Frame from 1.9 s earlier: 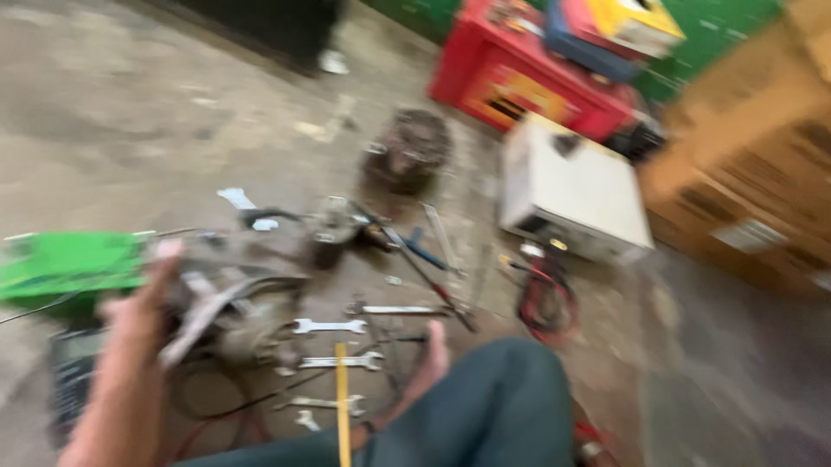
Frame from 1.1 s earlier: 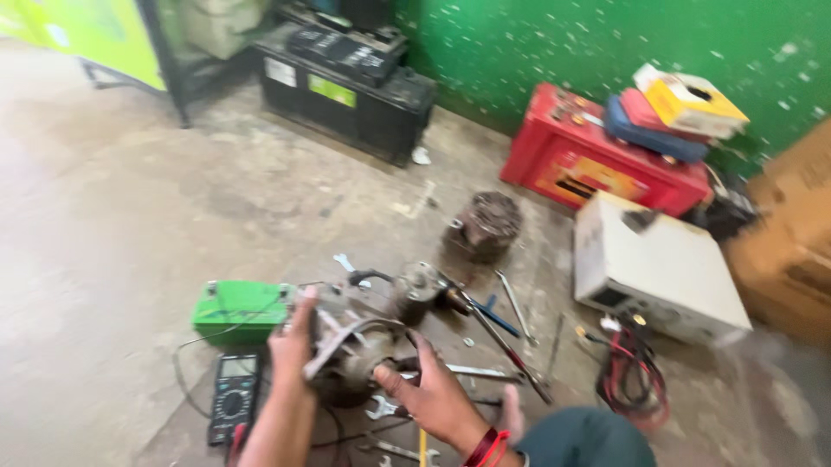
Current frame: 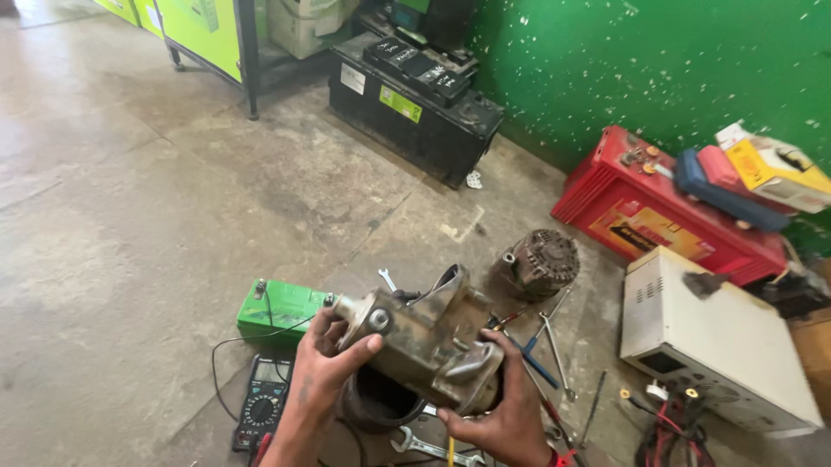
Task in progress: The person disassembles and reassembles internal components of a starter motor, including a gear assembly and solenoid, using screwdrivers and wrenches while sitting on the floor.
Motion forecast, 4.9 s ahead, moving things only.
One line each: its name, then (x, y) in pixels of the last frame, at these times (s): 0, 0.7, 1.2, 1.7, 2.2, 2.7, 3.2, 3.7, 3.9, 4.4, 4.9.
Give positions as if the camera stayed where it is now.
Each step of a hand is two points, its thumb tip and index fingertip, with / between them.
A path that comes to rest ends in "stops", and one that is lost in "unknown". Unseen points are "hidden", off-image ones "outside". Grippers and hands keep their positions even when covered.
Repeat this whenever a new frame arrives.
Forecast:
starter motor gear housing with idler gear: (396, 337) (392, 351) (409, 349) (412, 348) (416, 345) (399, 343) (389, 338) (401, 334) stops
cast metal starter nose housing: (465, 370) (455, 377) (447, 377) (451, 374) (473, 361) (456, 362) (456, 352) (458, 349) (458, 351) (505, 307) (665, 307)
left hand: (377, 341)/(360, 313) (389, 364)/(352, 341) (407, 405)/(397, 298) (417, 407)/(396, 305) (445, 404)/(413, 311) (442, 406)/(419, 320) (443, 396)/(427, 320) (459, 396)/(448, 334) (454, 399)/(445, 339) (445, 387)/(437, 348) (427, 395)/(413, 310)
right hand: (442, 414)/(488, 329) (440, 417)/(464, 350) (435, 418)/(465, 345) (438, 418)/(467, 314) (481, 415)/(466, 298) (502, 409)/(438, 289) (500, 420)/(414, 282) (506, 424)/(443, 287) (500, 409)/(446, 287) (541, 388)/(487, 249) (735, 341)/(657, 274)

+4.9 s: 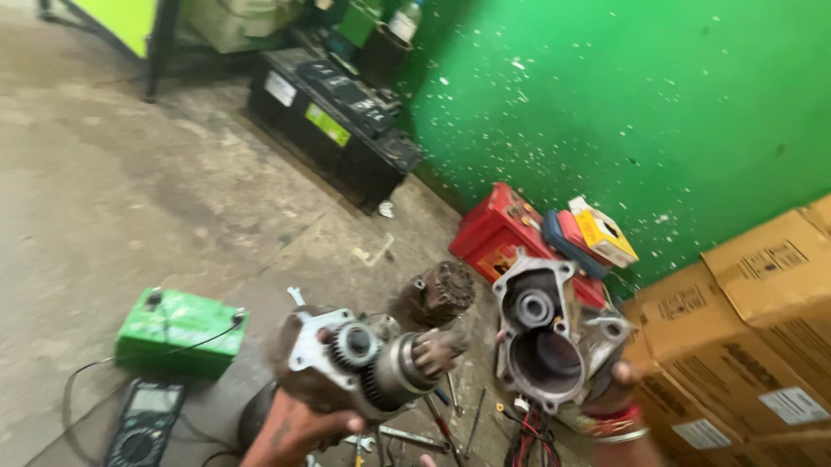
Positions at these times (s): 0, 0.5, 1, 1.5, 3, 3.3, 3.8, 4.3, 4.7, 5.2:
starter motor gear housing with idler gear: (331, 361) (291, 386) (286, 380) (251, 366) (289, 381) (309, 387) (303, 408) (284, 423) (299, 445) (307, 440)
cast metal starter nose housing: (556, 335) (489, 391) (465, 402) (429, 425) (411, 416) stops
starter pinion drive clutch assembly: (409, 363) (372, 420) (352, 407) (325, 388) (374, 372) (393, 396) (375, 418) (346, 438) (367, 440) (375, 441)
left hand: (360, 426)/(343, 339) (316, 463)/(317, 375) (315, 456)/(316, 369) (284, 438)/(296, 367) (327, 439)/(319, 388) (347, 447)/(329, 368) (281, 387)/(290, 385) (273, 371)/(277, 362) (268, 403)/(279, 392) (283, 400)/(285, 392)
right hand: (605, 360)/(548, 308) (539, 392)/(475, 376) (513, 382)/(468, 377) (453, 392)/(429, 406) (338, 458)/(355, 388) (334, 456)/(353, 396) (325, 459)/(347, 381) (333, 460)/(335, 385) (331, 466)/(327, 387) (327, 464)/(333, 381)

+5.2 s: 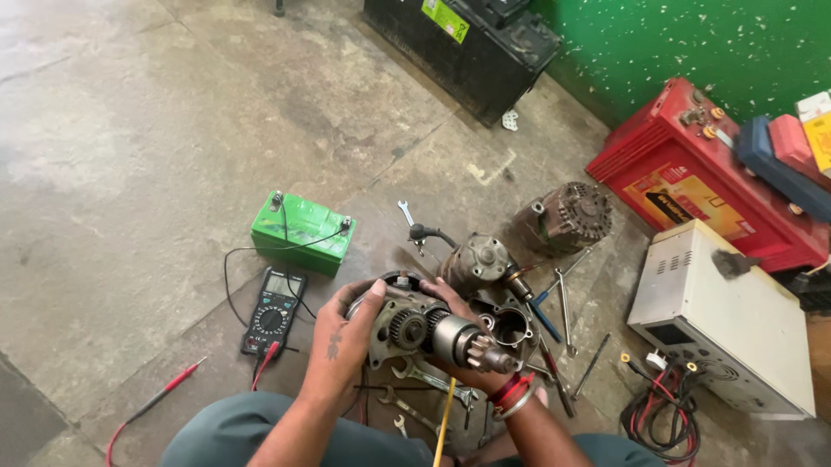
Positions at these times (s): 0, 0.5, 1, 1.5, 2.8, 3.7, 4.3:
starter motor gear housing with idler gear: (400, 327) (399, 314) (404, 310) (404, 315) (419, 321) (425, 313) (416, 318)
starter pinion drive clutch assembly: (462, 342) (455, 331) (458, 329) (460, 337) (463, 339) (504, 357) (534, 384)
left hand: (379, 288)/(383, 282) (423, 356)/(423, 297) (419, 355)/(409, 295) (406, 365)/(416, 284) (408, 367)/(420, 290) (407, 354)/(422, 307) (406, 362)/(411, 289)
right hand: (418, 352)/(429, 281) (424, 365)/(461, 288) (431, 358)/(469, 286) (470, 372)/(493, 310) (475, 359)/(502, 332) (540, 394)/(541, 344) (591, 396)/(570, 405)

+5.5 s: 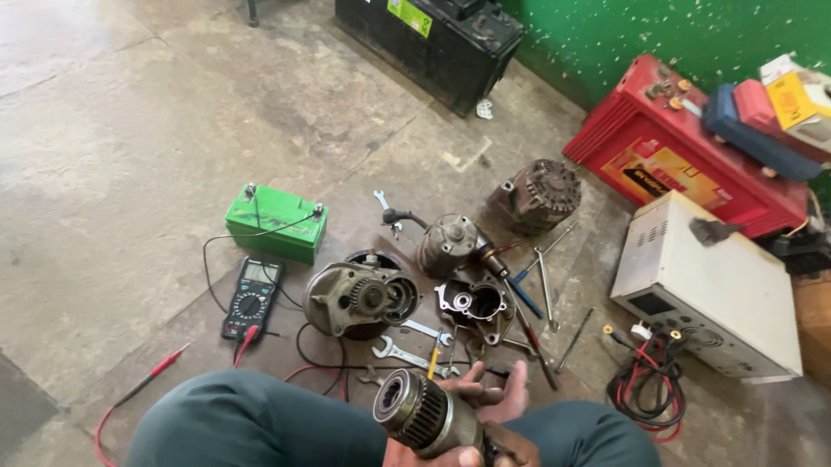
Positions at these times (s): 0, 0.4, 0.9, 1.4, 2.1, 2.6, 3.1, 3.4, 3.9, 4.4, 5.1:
starter pinion drive clutch assembly: (435, 419) (424, 424) (428, 393) (458, 421) (457, 407) (447, 404) (419, 412) (424, 406) (408, 411) (433, 437) (436, 406)
left hand: (477, 440)/(481, 384) (470, 462)/(489, 405) (462, 440)/(476, 393) (448, 442)/(453, 392) (458, 447)/(446, 409) (457, 443)/(486, 396) (436, 449)/(479, 418) (433, 435)/(468, 407) (409, 437)/(450, 412) outside (457, 441)/(464, 410)
right hand: (496, 418)/(460, 413) (461, 433)/(435, 410) (460, 421)/(454, 377) (447, 447)/(490, 370) (454, 432)/(479, 364) (520, 377)/(491, 367) (468, 431)/(425, 457) (452, 464)/outside outside outside outside/(421, 444)

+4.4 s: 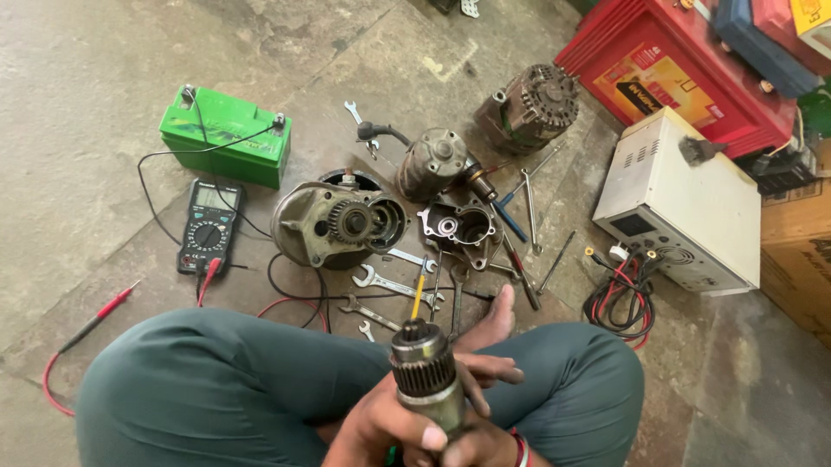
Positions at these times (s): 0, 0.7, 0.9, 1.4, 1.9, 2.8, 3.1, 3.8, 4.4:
starter pinion drive clutch assembly: (427, 379) (427, 345) (413, 334) (440, 400) (420, 362) (447, 402) (437, 388) (398, 352) (405, 352)
left hand: (438, 421)/(465, 414) (455, 385)/(460, 351) (451, 357)/(444, 338) (459, 455)/(486, 407) (443, 406)/(467, 372) (457, 449)/(492, 417) (441, 427)/(479, 397) (414, 378)/(446, 333) (437, 389)/(455, 339)
right hand: (448, 454)/(412, 427) (423, 426)/(410, 379) (417, 408)/(417, 367) (427, 427)/(422, 383) (441, 445)/(408, 383) (459, 415)/(430, 381) (458, 414)/(423, 378) (438, 395)/(430, 359) (469, 346)/(424, 367)

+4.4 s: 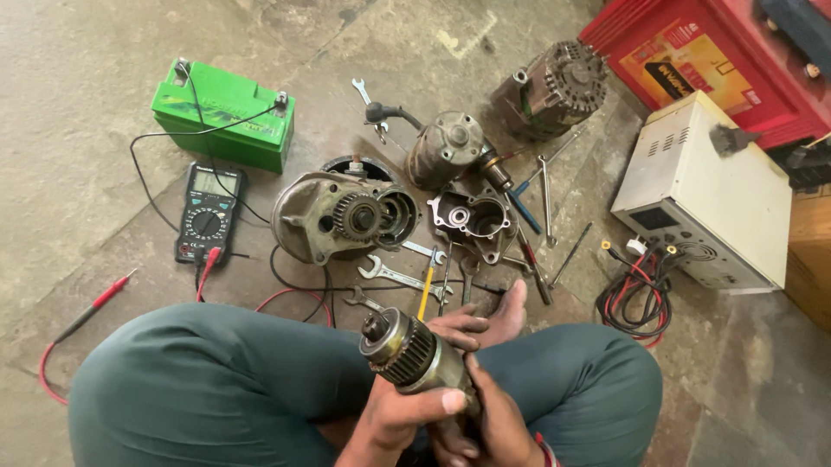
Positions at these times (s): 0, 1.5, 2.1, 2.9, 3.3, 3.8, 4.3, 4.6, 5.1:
starter pinion drive clutch assembly: (415, 361) (434, 387) (436, 359) (438, 348) (426, 350) (455, 363) (457, 344) (435, 336) (488, 334)
left hand: (449, 406)/(469, 351) (418, 439)/(468, 413) (468, 412)/(493, 367) (473, 390)/(475, 363) (455, 386)/(465, 357) (464, 408)/(482, 342) (444, 364)/(418, 304) (442, 411)/(501, 361) (482, 356)/(507, 315)
right hand: (482, 356)/(433, 376) (468, 432)/(429, 423) (434, 459)/(426, 443) (429, 429)/(423, 415) (421, 432)/(409, 396) (438, 430)/(427, 395) (446, 411)/(443, 396) (428, 410)/(427, 397) (489, 370)/(514, 349)

